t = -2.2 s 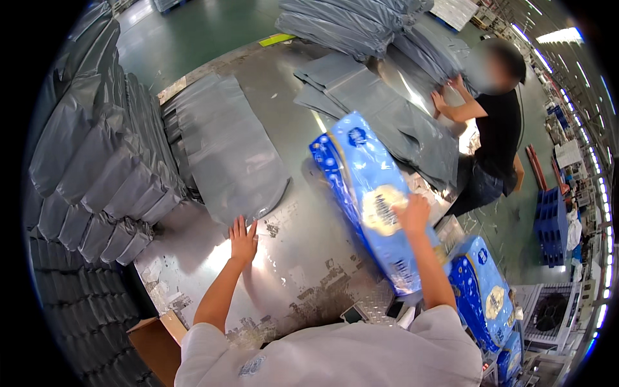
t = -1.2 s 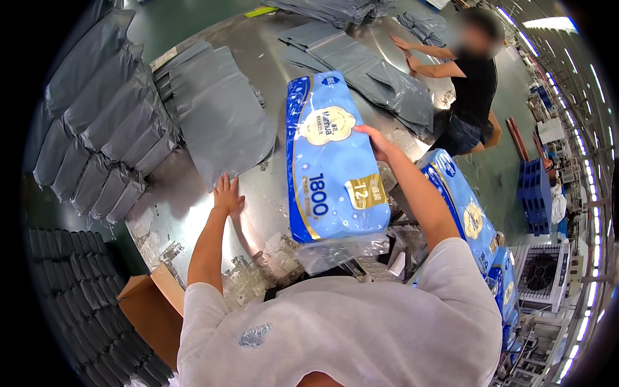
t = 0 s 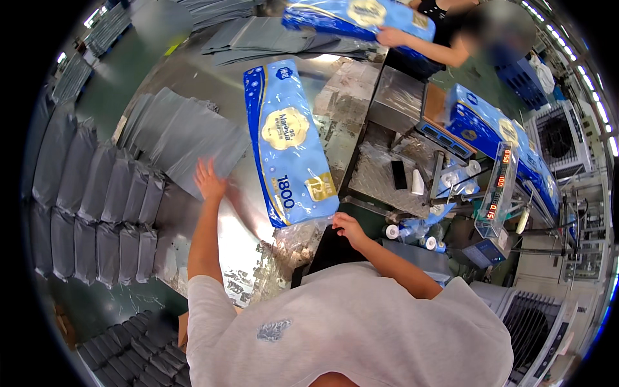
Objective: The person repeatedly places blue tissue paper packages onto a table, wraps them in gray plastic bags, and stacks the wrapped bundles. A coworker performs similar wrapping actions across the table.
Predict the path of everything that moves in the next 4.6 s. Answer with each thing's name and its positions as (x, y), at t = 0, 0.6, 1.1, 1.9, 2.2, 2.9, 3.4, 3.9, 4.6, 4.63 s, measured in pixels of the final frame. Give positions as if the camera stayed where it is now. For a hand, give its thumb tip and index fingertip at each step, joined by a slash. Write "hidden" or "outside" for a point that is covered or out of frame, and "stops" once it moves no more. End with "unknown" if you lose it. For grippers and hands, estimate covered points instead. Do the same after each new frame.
blue tissue paper package: (288, 145) (294, 148) (407, 261) outside outside outside outside hidden hidden hidden
blue tissue paper package: (503, 142) (503, 142) (503, 142) (503, 142) (503, 142) (503, 142) (503, 142) (503, 142) (336, 67) (340, 66)
gray plastic bag: (196, 143) (186, 149) hidden hidden hidden hidden hidden (206, 162) (210, 138) (212, 136)
left hand: (223, 176)/(211, 158) (226, 187)/(212, 177) unknown
right hand: (338, 215)/(334, 216) (321, 217)/(322, 223) (447, 307)/(445, 306) outside (436, 311)/(433, 310) (404, 257)/(402, 257) (292, 230)/(296, 206) (266, 209)/(261, 207) (364, 43)/(369, 48) (361, 44)/(365, 49)

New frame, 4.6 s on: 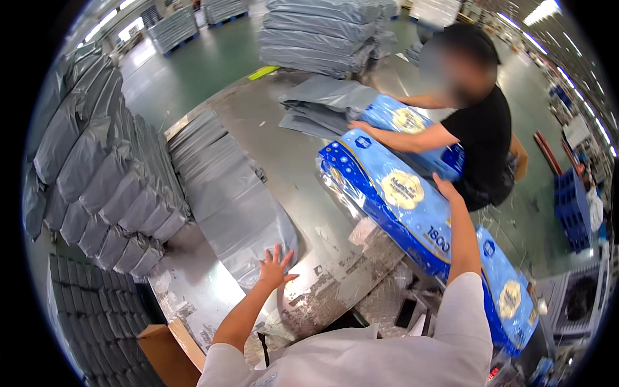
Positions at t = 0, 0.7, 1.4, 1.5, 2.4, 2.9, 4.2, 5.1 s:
blue tissue paper package: (397, 198) (356, 212) (305, 291) (303, 294) (296, 290) (291, 292) hidden hidden
gray plastic bag: (244, 213) (241, 204) (239, 177) (237, 181) (239, 181) (239, 195) (275, 250) (275, 246)
left hand: (296, 278)/(289, 255) (278, 267)/(264, 252) (234, 248)/(227, 235) (231, 252)/(223, 241) (221, 251)/(216, 244) (221, 258)/(218, 255) (286, 342)/(283, 342) outside
right hand: (430, 177)/(433, 181) (379, 204)/(374, 194) (332, 302)/(328, 291) (330, 300)/(328, 295) (264, 210)/(267, 208) (276, 224)/(276, 221) (345, 320)/(350, 323) (356, 316)/(351, 313)

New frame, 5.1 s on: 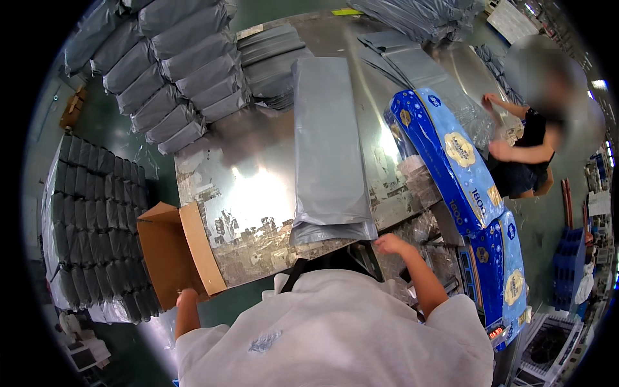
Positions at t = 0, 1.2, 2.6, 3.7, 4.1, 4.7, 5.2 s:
gray plastic bag: (330, 150) (326, 126) hidden hidden hidden hidden hidden
blue tissue paper package: (501, 276) (501, 276) (501, 276) (498, 253) (495, 245) (374, 156) (374, 146)
left hand: (192, 290)/(187, 288) (296, 169)/(299, 171) unknown
right hand: (380, 243)/(375, 240) (360, 171)/(356, 171) unknown

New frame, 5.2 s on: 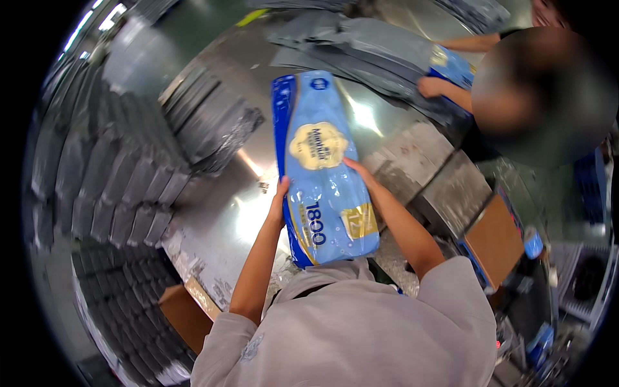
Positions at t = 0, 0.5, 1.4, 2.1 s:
blue tissue paper package: (323, 166) (271, 166) (302, 190) (302, 190)
gray plastic bag: (213, 124) (213, 124) (198, 121) (221, 136)
left hand: (285, 181)/(294, 177) (251, 209)/(256, 202) (198, 154)/(194, 153) (249, 211)/(250, 212)
right hand: (347, 160)/(334, 169) (292, 162)/(292, 155) (235, 105)/(236, 104) (297, 158)/(301, 155)

